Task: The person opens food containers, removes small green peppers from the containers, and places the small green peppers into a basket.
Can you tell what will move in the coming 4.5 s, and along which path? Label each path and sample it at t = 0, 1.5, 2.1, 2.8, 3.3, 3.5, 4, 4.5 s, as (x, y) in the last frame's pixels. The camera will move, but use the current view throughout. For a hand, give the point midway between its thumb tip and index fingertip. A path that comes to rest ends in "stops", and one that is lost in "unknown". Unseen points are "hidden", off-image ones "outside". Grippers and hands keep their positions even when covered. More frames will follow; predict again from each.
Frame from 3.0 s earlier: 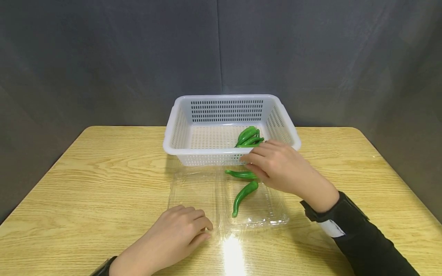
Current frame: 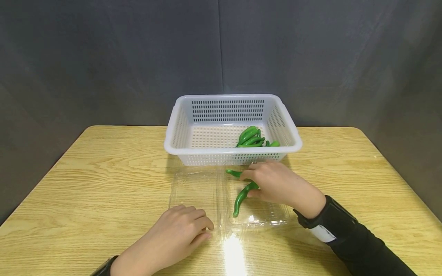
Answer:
curved small green pepper: (244, 193) (244, 194) (244, 194) (245, 193) (248, 187) (249, 185) (251, 183) (252, 180)
right hand: (246, 186) (248, 192) (250, 194) (250, 191) (254, 185) (255, 183) (258, 182) (258, 178)

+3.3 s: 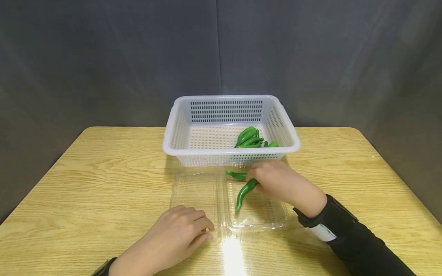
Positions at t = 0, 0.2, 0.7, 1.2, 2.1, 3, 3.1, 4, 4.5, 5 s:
curved small green pepper: (247, 188) (247, 186) (250, 184) (250, 180) (254, 158) (265, 137) (266, 137) (261, 141) (262, 146) (263, 145)
right hand: (253, 186) (254, 183) (256, 182) (256, 179) (257, 156) (272, 138) (272, 138) (268, 140) stops

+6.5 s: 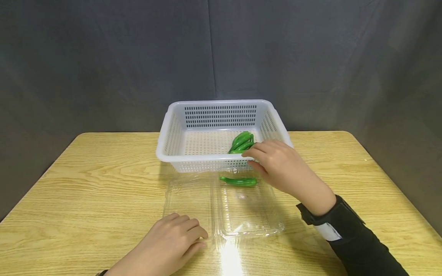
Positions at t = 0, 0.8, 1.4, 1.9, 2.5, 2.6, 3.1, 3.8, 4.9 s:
right hand: (247, 158) (243, 171) (241, 178) (242, 180) (242, 183) (242, 183) (241, 183) (242, 184) (244, 187)

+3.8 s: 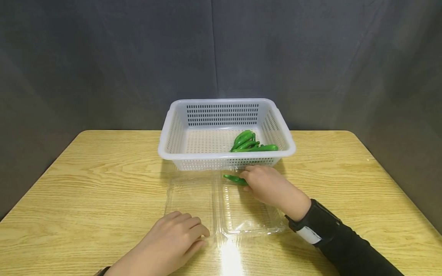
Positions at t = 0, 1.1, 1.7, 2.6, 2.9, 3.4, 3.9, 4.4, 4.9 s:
small green pepper: (241, 181) (242, 187) (241, 186) (242, 184) (242, 182) (240, 178) (238, 171) (241, 159) (247, 151)
right hand: (244, 183) (246, 186) (243, 182) (245, 180) (246, 179) (244, 176) (243, 169) (245, 156) (251, 148)

